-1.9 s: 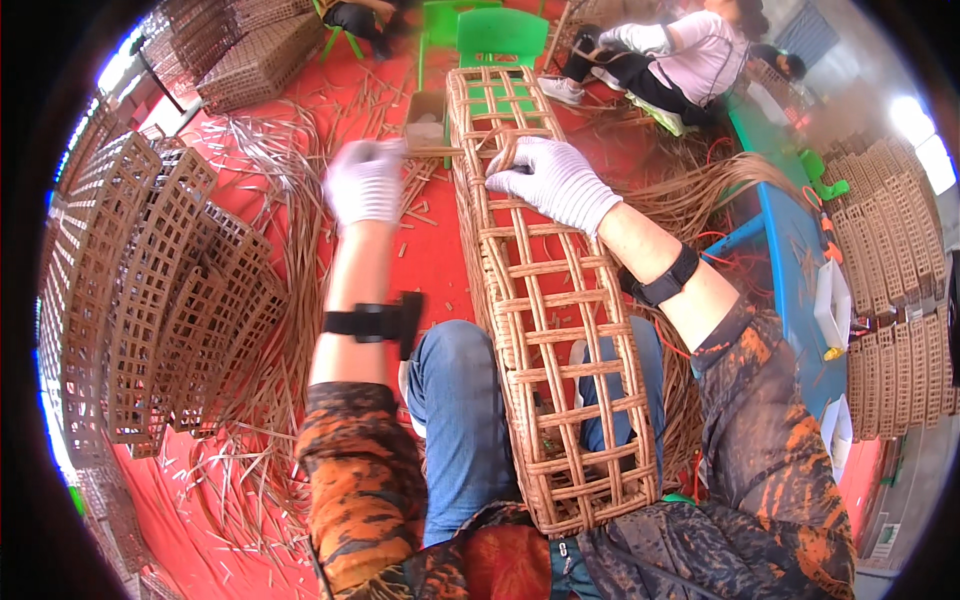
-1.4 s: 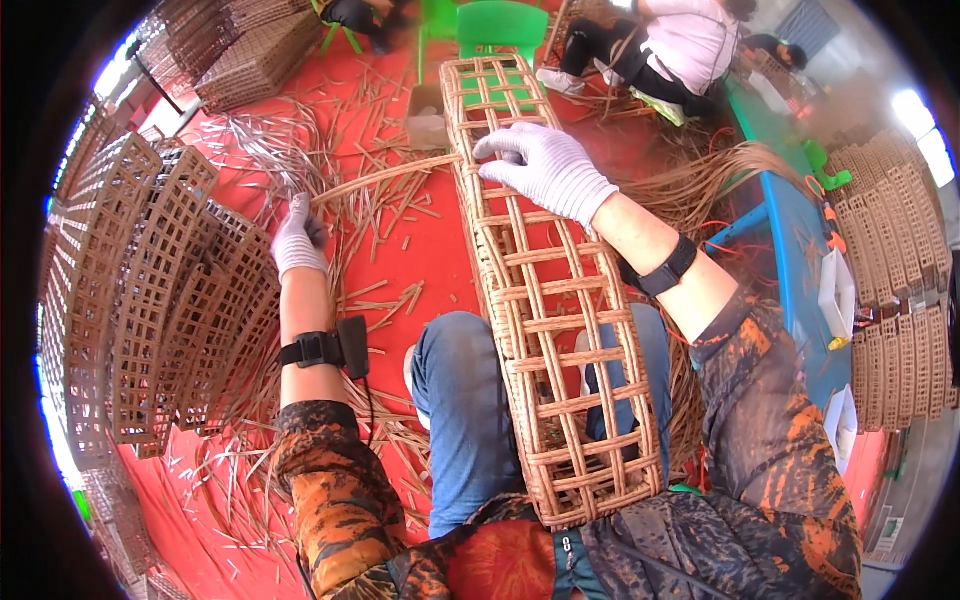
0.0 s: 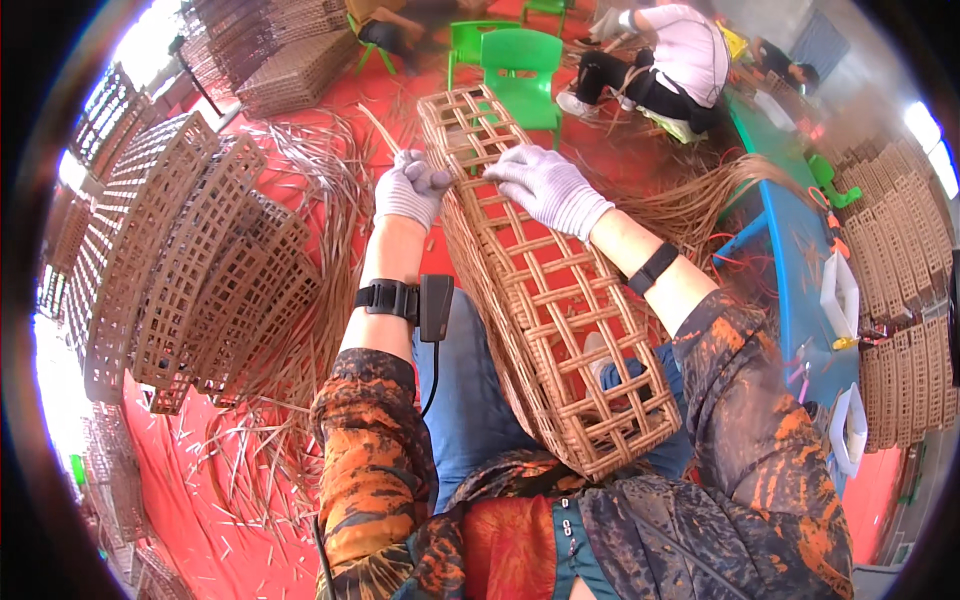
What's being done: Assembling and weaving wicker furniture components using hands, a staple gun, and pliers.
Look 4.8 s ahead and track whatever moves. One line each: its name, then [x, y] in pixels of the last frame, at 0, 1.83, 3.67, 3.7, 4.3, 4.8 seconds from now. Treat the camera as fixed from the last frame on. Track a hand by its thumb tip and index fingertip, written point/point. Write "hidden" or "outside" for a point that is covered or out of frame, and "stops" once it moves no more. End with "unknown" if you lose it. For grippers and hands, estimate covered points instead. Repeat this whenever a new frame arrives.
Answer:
woven wicker basket frame: [537, 285] [525, 274] stops
thin brown wicker strip: [390, 142] [439, 184] [439, 165] [441, 163] [437, 154] [444, 153]
left hand: [407, 157]/[414, 152] [445, 194]/[444, 185] [436, 144]/[443, 159] [435, 145]/[442, 160] [452, 163]/[445, 178] [456, 161]/[447, 178]
right hand: [503, 188]/[497, 178] [467, 174]/[441, 176] [482, 162]/[465, 159] [481, 162]/[464, 160] [466, 168]/[466, 151] [475, 166]/[488, 154]

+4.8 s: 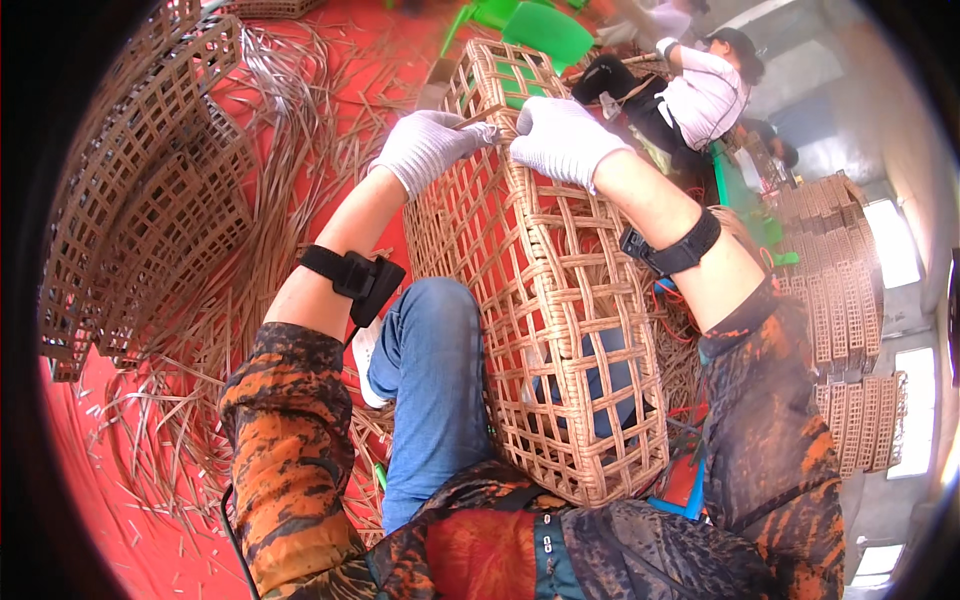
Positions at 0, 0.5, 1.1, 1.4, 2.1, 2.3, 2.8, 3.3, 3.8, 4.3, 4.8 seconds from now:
woven wicker basket frame: [533, 277] [528, 277] [536, 279] [538, 283] [547, 281] [497, 288] [473, 289] [527, 278] [538, 274] [526, 263] [532, 263]
thin brown wicker strip: [480, 118] [472, 134] [454, 115] [447, 137] hidden hidden hidden [413, 138] [440, 134] stops
gray pneumatic staple gun: hidden hidden hidden hidden hidden hidden [725, 445] [786, 411] [674, 112] [563, 82] [574, 85]
left hand: [494, 134]/[465, 147] [470, 128]/[461, 115] [494, 130]/[498, 135] [485, 138]/[487, 146] [480, 142]/[477, 146] [442, 143]/[451, 142] [448, 151]/[462, 149] [462, 137]/[461, 141] [476, 140]/[478, 146] stops
right hand: [516, 148]/[530, 138] [515, 145]/[522, 137] [512, 142]/[518, 131] [516, 137]/[516, 121] [725, 193]/[721, 187] [776, 309]/[773, 306] [711, 453]/[729, 454] [791, 422]/[794, 422] [689, 167]/[684, 122] [601, 115]/[586, 89] [602, 108]/[595, 78]

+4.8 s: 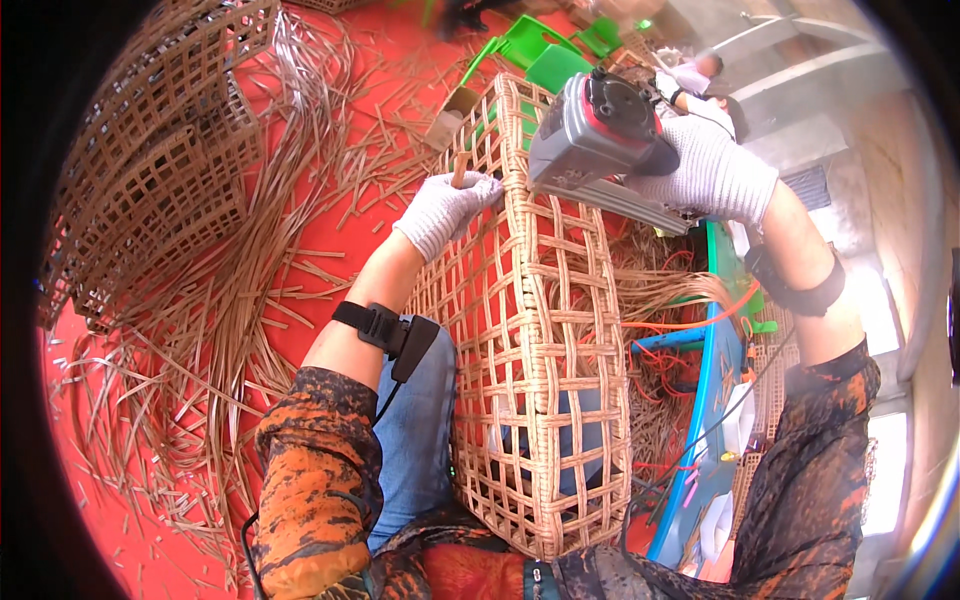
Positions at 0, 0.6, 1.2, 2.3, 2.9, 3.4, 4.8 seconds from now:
woven wicker basket frame: [528, 318] [532, 316] [530, 320] [514, 325] [470, 321] [433, 312] [541, 338]
thin brown wicker strip: [459, 171] [459, 172] [458, 170] [437, 180] hidden hidden [462, 227]
gray pneumatic staple gun: [607, 147] [616, 154] [611, 153] [714, 435] [700, 460] [691, 474] hidden
left hand: [497, 184]/[497, 193] [497, 186]/[495, 194] [494, 182]/[495, 190] [468, 183]/[466, 192] [445, 181]/[455, 181] [443, 183]/[455, 189] [495, 229]/[498, 233]
right hand: [631, 176]/[628, 144] [632, 201]/[630, 175] [636, 206]/[640, 196] [707, 443]/[709, 445] [702, 466]/[709, 467] [689, 485]/[699, 489] [668, 415]/[664, 381]

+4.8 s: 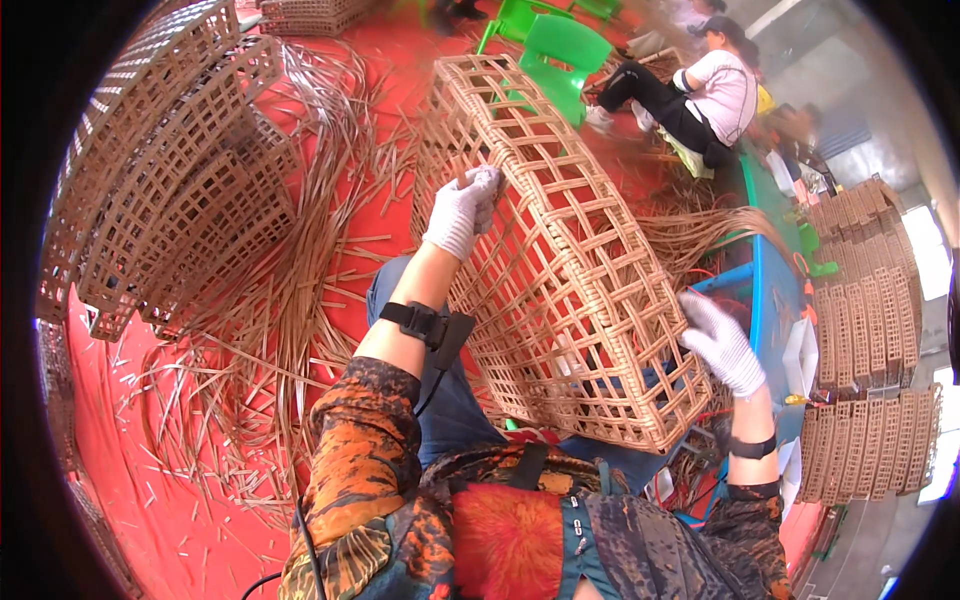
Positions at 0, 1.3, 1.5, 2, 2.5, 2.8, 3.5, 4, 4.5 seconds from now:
woven wicker basket frame: [552, 262] [532, 254] [536, 255] [536, 279] [493, 272] [493, 285] [551, 271] [538, 260] [537, 258]
thin brown wicker strip: [462, 177] [453, 183] [449, 183] hidden hidden hidden [440, 182] stops
metal pliers with red cord: [832, 412] [832, 412] [832, 412] [832, 412] [832, 412] [809, 361] [698, 209] [547, 142] [545, 152]
left hand: [490, 173]/[495, 177] [484, 174]/[489, 174] [477, 175]/[484, 174] [446, 183]/[448, 190] [423, 164]/[433, 167] [452, 208]/[452, 180] [463, 176]/[465, 184] [472, 173]/[482, 176] [480, 182]/[485, 181]
right hand: [692, 327]/[684, 293] [519, 146]/[519, 151] [513, 147]/[517, 149] [790, 215]/[784, 217] [777, 402]/[779, 403] [748, 375]/[744, 378] [721, 246]/[716, 219] [593, 151]/[584, 130] [593, 164]/[581, 142]

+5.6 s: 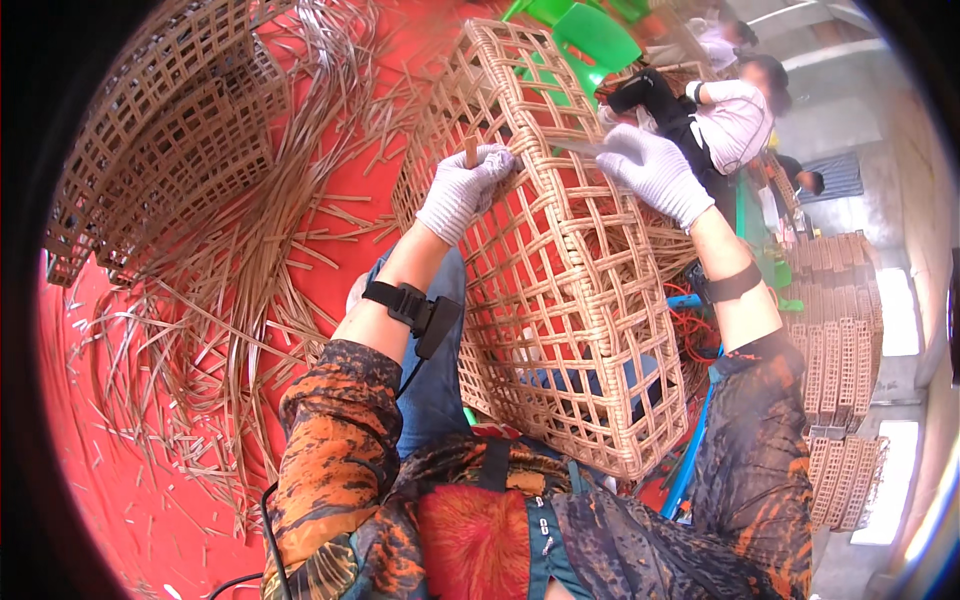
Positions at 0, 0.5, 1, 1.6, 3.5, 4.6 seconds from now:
thin brown wicker strip: [471, 153] [469, 153] [473, 151] [471, 156] [477, 150] [420, 155]
metal pliers with red cord: [582, 148] [576, 152] [736, 72] [573, 161] [573, 153] [554, 149]
left hand: [507, 153]/[513, 159] [506, 155]/[511, 159] [507, 153]/[515, 156] [502, 150]/[510, 154] [506, 159]/[508, 158] [449, 154]/[456, 159]
right hand: [606, 162]/[613, 151] [591, 162]/[616, 172] [761, 107]/[736, 94] [594, 171]/[614, 177] [591, 166]/[599, 178] [586, 178]/[597, 166]

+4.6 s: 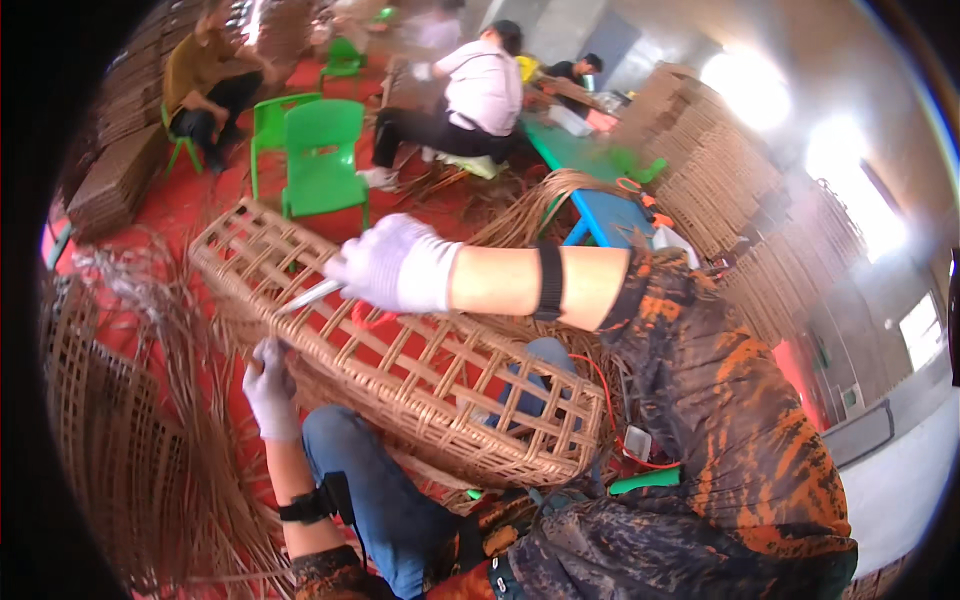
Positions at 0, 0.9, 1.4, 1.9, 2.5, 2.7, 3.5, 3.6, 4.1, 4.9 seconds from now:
woven wicker basket frame: [398, 360] [379, 358] [389, 357] [391, 355] [385, 359] [383, 357] [373, 357] [375, 359] [385, 364] [389, 364]
thin brown wicker strip: [255, 361] [274, 330] [276, 329] [282, 326] [278, 329] [278, 328] [281, 327] [277, 331] [276, 307] hidden
metal pliers with red cord: [312, 295] [327, 284] [321, 296] [321, 279] [300, 284] [300, 273] [275, 235] [289, 246] [302, 273] [277, 313]
left hand: [270, 344]/[279, 341] [279, 310]/[288, 310] [284, 314]/[291, 311] [296, 313]/[300, 309] [286, 312]/[293, 311] [282, 309]/[291, 307] [293, 310]/[302, 310] [288, 315]/[296, 312] [265, 309]/[271, 311] [271, 317]/[277, 314]
right hand: [352, 290]/[354, 272] [354, 287]/[337, 274] [344, 308]/[337, 300] [349, 275]/[332, 258] [329, 266]/[322, 260] [326, 251]/[313, 244] [289, 248]/[286, 218] [303, 262]/[303, 233] [292, 296]/[307, 285] [317, 287]/[284, 289]

